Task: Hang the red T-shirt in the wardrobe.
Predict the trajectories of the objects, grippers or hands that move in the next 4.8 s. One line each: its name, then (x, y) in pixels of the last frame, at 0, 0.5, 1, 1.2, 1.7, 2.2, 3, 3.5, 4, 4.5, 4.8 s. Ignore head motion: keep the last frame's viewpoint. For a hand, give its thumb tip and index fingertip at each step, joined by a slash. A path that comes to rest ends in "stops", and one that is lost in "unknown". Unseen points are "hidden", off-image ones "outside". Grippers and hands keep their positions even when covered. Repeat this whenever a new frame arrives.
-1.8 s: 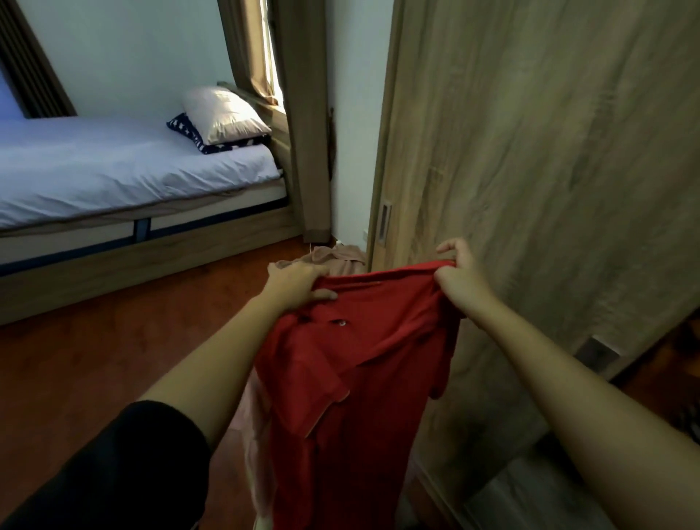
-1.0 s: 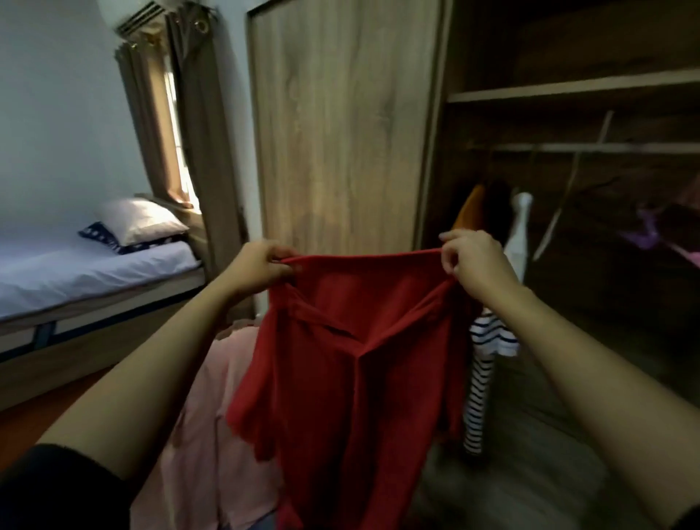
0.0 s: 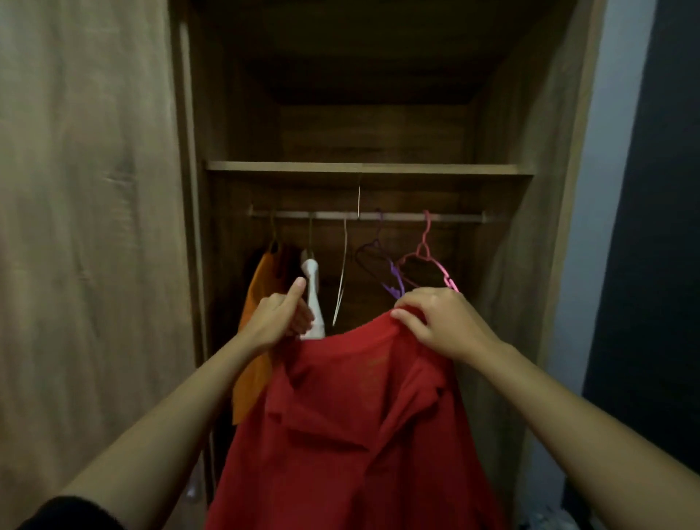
red polo shirt with orange trim: (355, 443) (390, 397) (374, 431) (369, 460) (356, 466) (343, 455) (415, 483) (400, 504) (355, 496) (355, 498) (328, 481)
white wire hanger: (340, 284) (344, 270) (339, 264) (326, 293) (223, 354) (284, 379) (346, 334) (396, 351) (374, 335) (362, 341) (345, 331)
left hand: (309, 280)/(312, 316) (347, 275)/(335, 274) (330, 279)/(332, 289) (315, 300)/(316, 317) (182, 349)/(192, 342) (259, 374)/(271, 365) (301, 472)/(326, 474) (269, 444)/(287, 431) (330, 392)/(325, 341) (302, 344)/(303, 332) (290, 321)/(292, 312)
right hand: (390, 312)/(390, 314) (383, 340)/(388, 344) (396, 362)/(388, 374) (398, 364)/(382, 364) (401, 360)/(378, 326) (309, 352)/(290, 332) (361, 306)/(372, 301) (414, 333)/(420, 323) (383, 315)/(389, 322) (375, 324)/(381, 330) (394, 311)/(378, 298)

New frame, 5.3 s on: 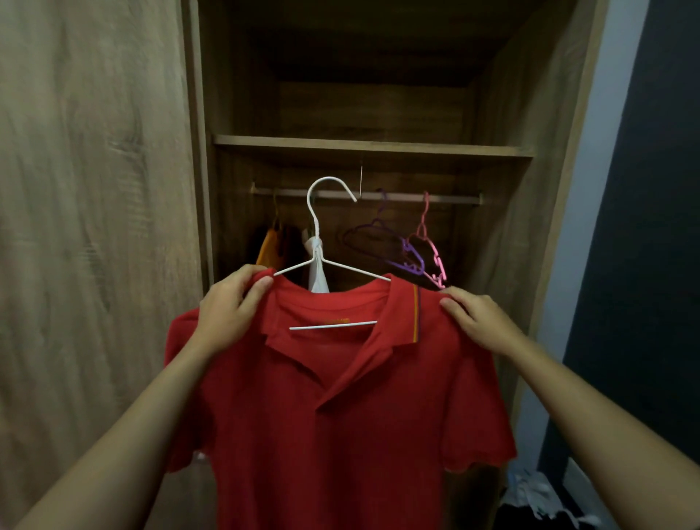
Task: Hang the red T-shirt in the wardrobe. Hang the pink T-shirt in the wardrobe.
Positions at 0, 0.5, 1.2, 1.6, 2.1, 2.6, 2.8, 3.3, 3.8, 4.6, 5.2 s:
red polo shirt with orange trim: (334, 415) (351, 416) (382, 408) (354, 429) (335, 438) (344, 379) (350, 347) (351, 322) (383, 343) (355, 352) (355, 352)
white wire hanger: (325, 286) (363, 285) (388, 256) (363, 289) (365, 321) (355, 272) (350, 245) (346, 223) (349, 236) (349, 230) (349, 230)
purple plastic hanger: (383, 246) (383, 246) (383, 246) (383, 246) (383, 246) (383, 246) (383, 246) (377, 231) (380, 233) (404, 252) (404, 252)
left hand: (268, 277)/(271, 270) (302, 283)/(301, 273) (229, 345)/(245, 328) (318, 340)/(326, 331) (330, 367)/(340, 365) (359, 305)/(363, 309) (358, 267)/(361, 273) (353, 238)/(348, 241) (369, 255)/(344, 246) (179, 451)/(149, 423) outside
right hand: (434, 300)/(430, 300) (412, 273)/(409, 290) (435, 246)/(428, 250) (402, 260)/(395, 268) (401, 296)/(397, 291) (396, 278)/(402, 257) (389, 262)/(396, 234) (398, 250)/(395, 233) (396, 249)/(400, 234) (263, 411)/(266, 374) outside

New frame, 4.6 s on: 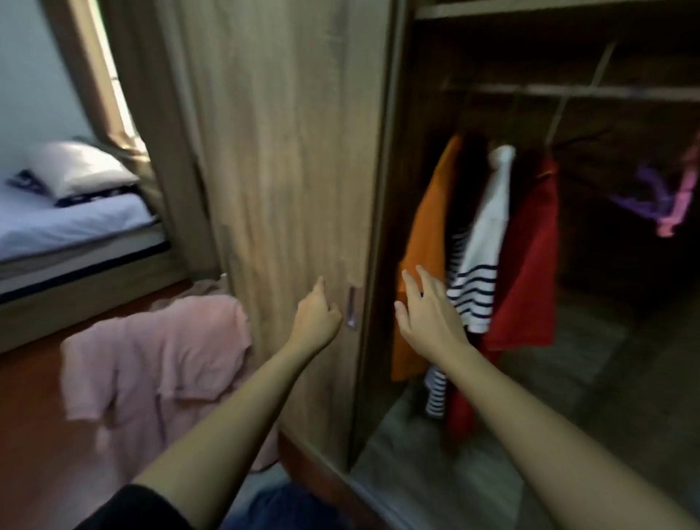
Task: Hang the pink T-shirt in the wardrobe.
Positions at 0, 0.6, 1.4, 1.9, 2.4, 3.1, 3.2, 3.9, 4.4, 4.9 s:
pink polo shirt: (159, 377) (141, 371) (133, 340) (146, 359) (138, 367) (202, 411) (243, 426) (458, 504) (523, 374) (569, 301)
left hand: (332, 305)/(317, 279) (110, 334)/(110, 328) (65, 295)/(74, 298) (108, 344)/(99, 348) (124, 324)/(115, 321) (215, 289)/(215, 292) (232, 287)/(235, 293) (405, 245)/(407, 240) (487, 193)/(488, 211) (548, 194)/(577, 188)
right hand: (400, 303)/(410, 273) (194, 305)/(206, 298) (202, 296)/(191, 289) (205, 306)/(211, 311) (202, 306)/(199, 310) (317, 313)/(327, 308) (354, 319)/(361, 320) (527, 346)/(540, 309) (653, 316)/(639, 296) outside

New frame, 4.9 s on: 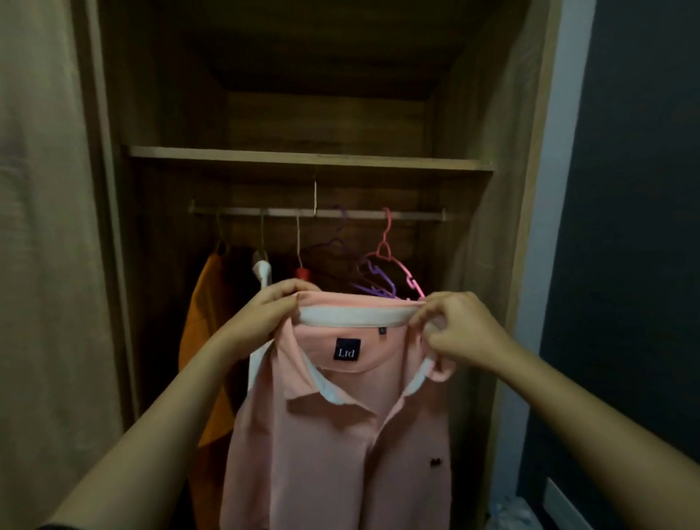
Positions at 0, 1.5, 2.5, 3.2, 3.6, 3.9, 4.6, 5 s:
pink polo shirt: (345, 426) (347, 476) (345, 474) (323, 487) (314, 482) (299, 474) (256, 465) (263, 468)
purple plastic hanger: (355, 268) (196, 378) (296, 320) (326, 349) (348, 325) (310, 317) (252, 312) (275, 316)
left hand: (301, 312)/(322, 301) (149, 367)/(160, 376) (261, 420)/(249, 409) (206, 352)/(215, 341) (273, 339)/(256, 304) (239, 319)/(217, 330) (175, 318)/(161, 327) (205, 322)/(189, 334)
right hand: (437, 332)/(408, 323) (379, 360)/(365, 330) (298, 282)/(320, 286) (327, 338)/(346, 330) (347, 306)/(366, 318) (371, 300)/(363, 288) (412, 321)/(402, 331) (355, 304)/(357, 292)

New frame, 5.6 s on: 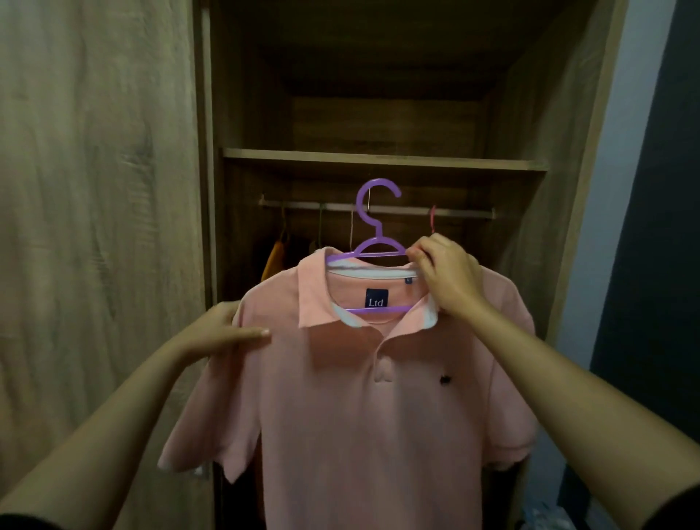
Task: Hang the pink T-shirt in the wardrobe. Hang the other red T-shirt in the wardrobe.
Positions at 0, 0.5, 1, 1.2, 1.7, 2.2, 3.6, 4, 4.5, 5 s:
pink polo shirt: (366, 399) (350, 417) (318, 377) (327, 369) (382, 333) (410, 321) (404, 288) stops
purple plastic hanger: (377, 268) (360, 297) (342, 312) (349, 308) (376, 220) (387, 214) hidden hidden hidden hidden
pink plastic hanger: (433, 222) (433, 222) (420, 244) (418, 242) (419, 241) (428, 230) hidden hidden hidden hidden
left hand: (270, 336)/(262, 326) (310, 335)/(314, 332) (305, 334)/(298, 335) (321, 329)/(317, 327) (388, 249)/(379, 252) (407, 241)/(407, 250) outside outside outside outside
right hand: (412, 249)/(411, 257) (392, 280)/(386, 289) (390, 266)/(415, 256) (392, 279)/(420, 257) (442, 274)/(447, 263) (456, 271)/(455, 259) outside outside outside outside

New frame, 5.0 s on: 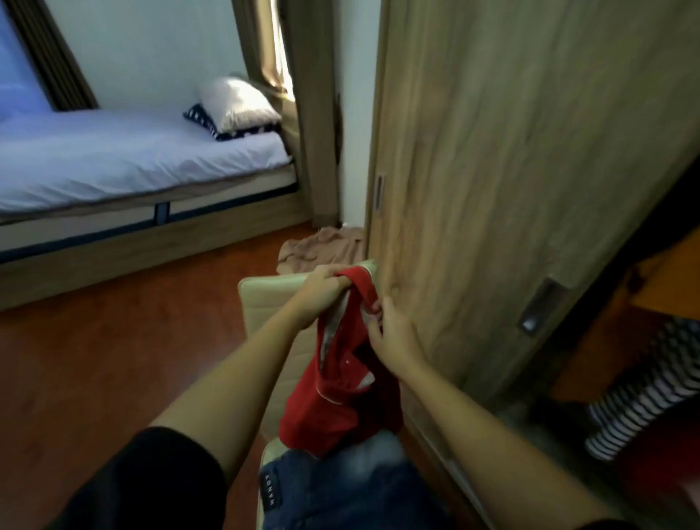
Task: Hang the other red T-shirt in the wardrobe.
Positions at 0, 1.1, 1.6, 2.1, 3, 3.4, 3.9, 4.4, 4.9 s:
red polo shirt with white trim: (341, 377) (552, 339) (644, 392) outside hidden hidden outside outside outside
left hand: (355, 278)/(365, 280) (487, 154)/(495, 163) (644, 119)/(594, 155) outside unknown
right hand: (375, 312)/(380, 308) outside outside outside unknown

